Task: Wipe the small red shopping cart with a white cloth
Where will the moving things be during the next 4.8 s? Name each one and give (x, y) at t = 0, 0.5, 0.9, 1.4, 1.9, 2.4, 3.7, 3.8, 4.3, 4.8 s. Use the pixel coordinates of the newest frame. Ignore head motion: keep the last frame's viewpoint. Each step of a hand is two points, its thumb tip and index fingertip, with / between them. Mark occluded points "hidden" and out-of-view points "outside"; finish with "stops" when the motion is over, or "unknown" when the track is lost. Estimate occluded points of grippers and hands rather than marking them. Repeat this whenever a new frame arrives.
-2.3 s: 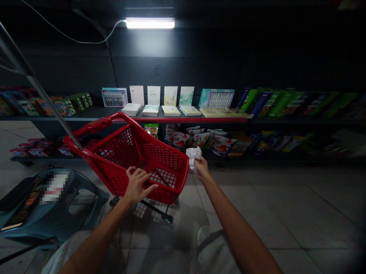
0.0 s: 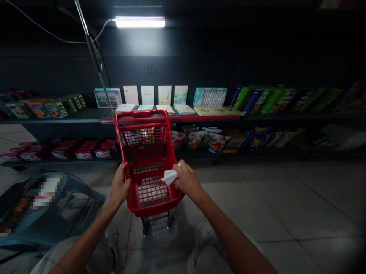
small red shopping cart: (149, 166) (150, 164) (149, 164) (148, 160) (146, 163) (144, 170) (164, 164) stops
white cloth: (171, 176) (172, 167) (169, 171) (158, 196) (165, 166) (168, 161) (187, 158) (183, 162) (176, 167) (149, 190)
left hand: (129, 179)/(127, 162) (130, 182)/(131, 162) (128, 175)/(130, 161) (124, 170)/(123, 159) (123, 173)/(123, 162) (117, 176)/(117, 165) (125, 165)/(124, 158) (127, 165)/(127, 158) (135, 171)/(138, 169) (130, 169)/(130, 164)
right hand: (177, 174)/(174, 172) (176, 168)/(172, 163) (174, 171)/(170, 167) (166, 198)/(161, 192) (170, 169)/(165, 164) (173, 164)/(169, 159) (192, 161)/(189, 155) (188, 163)/(185, 158) (181, 168)/(177, 163) (155, 193)/(153, 187)

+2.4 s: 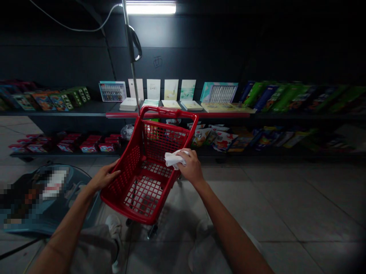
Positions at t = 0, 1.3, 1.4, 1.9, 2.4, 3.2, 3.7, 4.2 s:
small red shopping cart: (150, 167) (170, 161) (171, 160) (171, 160) (169, 159) (169, 158) (167, 158) (159, 155)
white cloth: (175, 158) (195, 156) (190, 160) (183, 164) (155, 187) (158, 183) (195, 148) (187, 158)
left hand: (122, 171)/(123, 160) (131, 161)/(129, 154) (132, 160)/(132, 153) (140, 166)/(143, 165) (135, 164)/(135, 159) (136, 165)/(136, 162) (136, 163)/(137, 162) (162, 191)/(165, 185)
right hand: (180, 161)/(175, 156) (200, 159)/(197, 153) (196, 161)/(192, 156) (188, 166)/(184, 161) (161, 190)/(159, 184) (162, 188)/(161, 181) (196, 151)/(195, 146) (184, 160)/(186, 157)

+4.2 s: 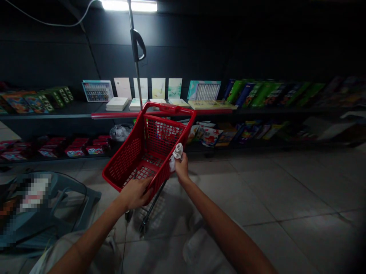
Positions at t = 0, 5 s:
white cloth: (176, 155) (181, 148)
left hand: (152, 190)/(155, 183) (138, 191)/(147, 184)

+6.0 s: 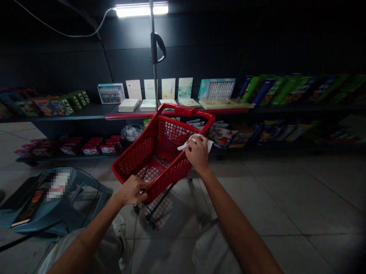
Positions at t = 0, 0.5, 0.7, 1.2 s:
left hand: (144, 194)/(154, 188) (138, 187)/(148, 179) (133, 186)/(143, 180) (121, 182)/(130, 177)
right hand: (188, 145)/(185, 144) (188, 146)/(185, 145) (188, 148)/(184, 146) (182, 149)/(179, 148)

